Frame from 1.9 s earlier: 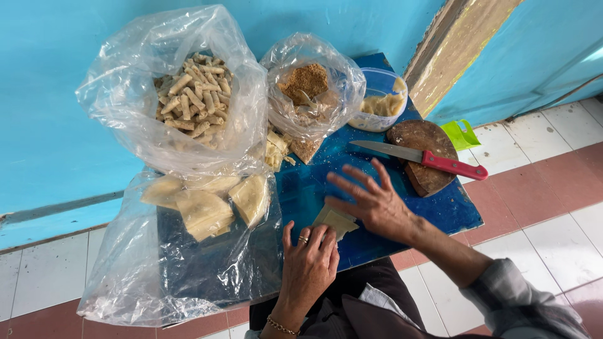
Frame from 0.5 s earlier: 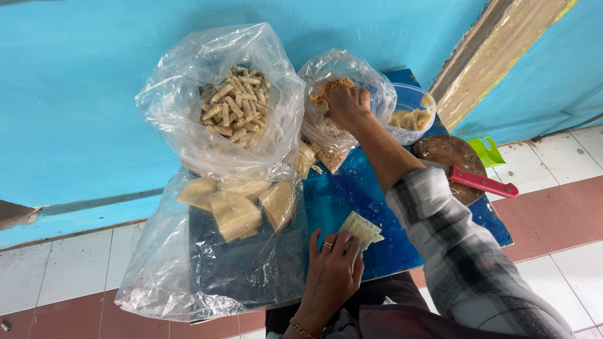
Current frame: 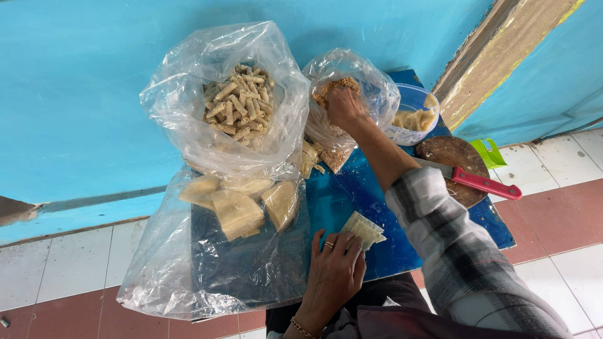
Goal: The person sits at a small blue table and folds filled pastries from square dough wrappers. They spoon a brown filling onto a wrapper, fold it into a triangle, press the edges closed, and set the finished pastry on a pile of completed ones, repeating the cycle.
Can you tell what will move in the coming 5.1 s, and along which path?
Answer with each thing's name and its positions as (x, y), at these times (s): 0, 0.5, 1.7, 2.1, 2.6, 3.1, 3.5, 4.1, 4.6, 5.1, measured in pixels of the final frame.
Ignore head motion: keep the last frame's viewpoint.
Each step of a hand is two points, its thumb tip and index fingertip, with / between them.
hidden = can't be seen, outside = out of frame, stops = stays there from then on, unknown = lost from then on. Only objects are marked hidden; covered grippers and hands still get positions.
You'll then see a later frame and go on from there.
thin dough wrapper: (359, 229) (357, 228) (345, 224) (346, 227) (348, 227) (349, 233) (353, 233) (351, 231) (352, 231) (347, 228)
small translucent plastic spoon: hidden (341, 104) (363, 225) (364, 228) (366, 228) (355, 146) (347, 109) stops
left hand: (363, 256)/(360, 242) (356, 249)/(355, 239) (347, 233)/(340, 215) (346, 239)/(339, 219) (348, 239)/(342, 221) (339, 250)/(329, 245) (343, 249)/(334, 247) (344, 246)/(339, 238) (353, 252)/(350, 241) (341, 241)/(342, 234)
right hand: (328, 105)/(329, 105) (359, 100)/(353, 97) (381, 233)/(369, 224) (381, 235)/(369, 226) (384, 234)/(372, 225) (381, 149)/(372, 147) (350, 144)/(357, 133) (369, 242)/(374, 236) (361, 251)/(362, 238) (356, 246)/(351, 238)

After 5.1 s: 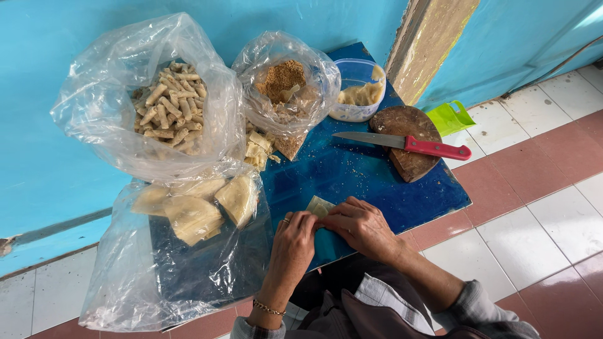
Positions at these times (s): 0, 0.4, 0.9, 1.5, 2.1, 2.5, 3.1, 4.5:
left hand: (315, 225)/(315, 218) (313, 217)/(314, 212) (312, 212)/(309, 213) (310, 212)/(308, 211) (312, 213)/(311, 214) (313, 216)/(312, 212) (313, 213)/(314, 204) (318, 193)/(313, 193)
right hand: (329, 228)/(323, 221) (322, 219)/(321, 213) (320, 222)/(321, 215) (320, 223)/(321, 213) (320, 212)/(323, 207) (320, 214)/(321, 209) (327, 210)/(323, 204) (303, 142)/(300, 132)

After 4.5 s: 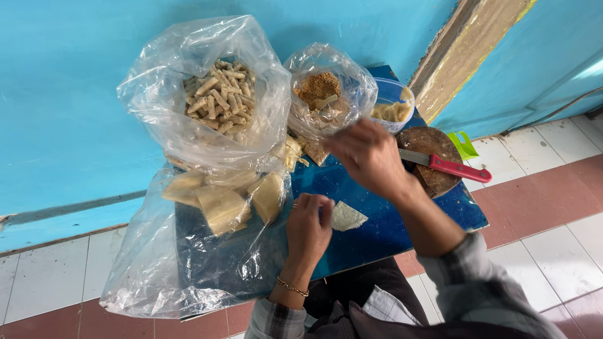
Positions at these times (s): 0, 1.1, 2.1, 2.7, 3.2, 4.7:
small translucent plastic spoon: (326, 101) (319, 102) (324, 99) (348, 197) (348, 217) (314, 107)
left hand: (331, 202)/(325, 202) (337, 223)/(329, 216) (329, 216)/(323, 214) (324, 216)/(316, 215) (324, 224)/(316, 207) (327, 230)/(324, 222)
right hand: (327, 150)/(325, 141) (335, 101)/(335, 110) (339, 106)/(339, 108) (370, 200)/(367, 205) (369, 224)/(363, 216) (353, 228)/(359, 220)

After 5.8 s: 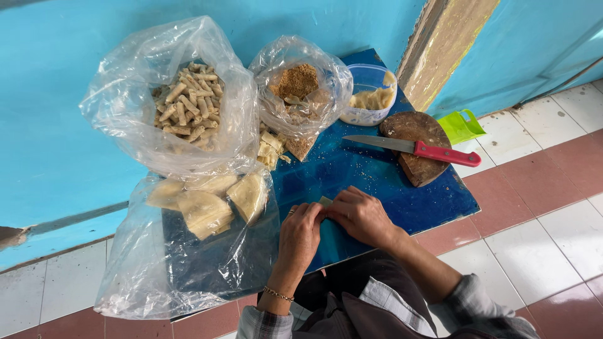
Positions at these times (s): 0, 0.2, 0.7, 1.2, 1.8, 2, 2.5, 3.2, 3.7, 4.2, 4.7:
left hand: (321, 215)/(320, 211) (319, 209)/(318, 210) (317, 211)/(315, 206) (317, 200)/(312, 202) (322, 208)/(319, 202) (322, 204)/(320, 202) (318, 205)/(320, 197) (304, 191)/(308, 178) (292, 230)/(277, 213) (196, 299)/(173, 305) (156, 294)/(123, 291)
right hand: (330, 217)/(326, 210) (326, 211)/(329, 204) (322, 209)/(320, 203) (323, 208)/(326, 203) (326, 206)/(328, 202) (330, 206)/(329, 202) (334, 207)/(326, 198) (318, 154)/(320, 143) (264, 198)/(255, 190) (251, 290)/(239, 261) (249, 270)/(249, 265)

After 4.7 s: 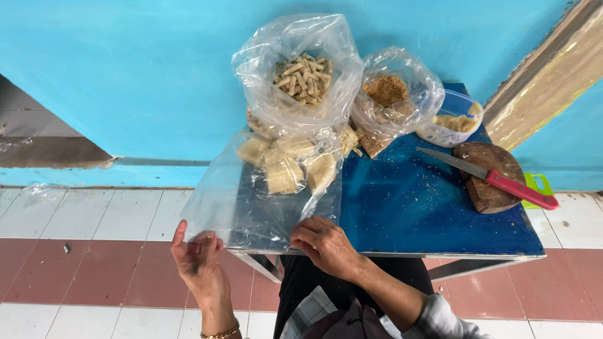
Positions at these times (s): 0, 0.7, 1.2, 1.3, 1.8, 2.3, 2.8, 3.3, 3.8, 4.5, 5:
clear plastic bag of dough wrappers: (266, 193) (264, 197) (262, 182) (262, 178) (270, 212) (266, 211) (263, 212) (259, 208) (261, 214) (274, 218) (274, 218)
wedge-shaped stack of dough wrappers: (321, 172) (321, 172) (321, 172) (321, 172) (321, 172) (321, 172) (321, 172) (311, 167) (314, 191) outside (374, 190)
left hand: (212, 238)/(188, 226) (189, 257)/(186, 247) (208, 212)/(214, 196) (210, 205)/(219, 189) (214, 297)/(205, 291) (273, 240)/(264, 219) (286, 211)/(282, 189) (298, 155)/(286, 158) (294, 192)/(277, 184) outside/(339, 281) (302, 219)/(295, 194)
right hand: (293, 247)/(295, 242) (322, 174)/(334, 154) (311, 212)/(309, 205) (314, 196)/(313, 189) (273, 286)/(273, 269) (274, 305)/(280, 292) (266, 319)/(277, 310) (270, 299)/(285, 292) (287, 313)/(298, 300) (401, 338)/(319, 267) (365, 188)/(378, 160)

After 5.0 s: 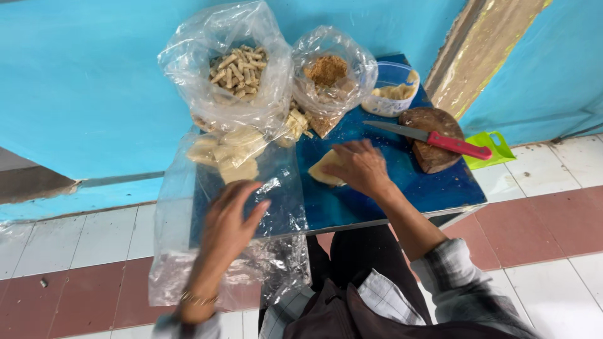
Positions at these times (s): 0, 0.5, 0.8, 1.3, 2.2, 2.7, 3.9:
clear plastic bag of dough wrappers: (231, 212) (238, 209) (242, 205) (234, 181) (231, 207) (223, 176) (235, 192)
left hand: (267, 208)/(256, 186) (192, 222)/(178, 215) (189, 222)/(193, 210) (171, 193)/(165, 190) (188, 255)/(191, 233) (161, 226)/(156, 221) (308, 207)/(305, 194)
right hand: (328, 169)/(336, 140) (292, 206)/(310, 169) (288, 197)/(291, 198) (303, 161)/(299, 162) (302, 243)/(310, 227) (318, 192)/(312, 195) (324, 200)/(319, 165)

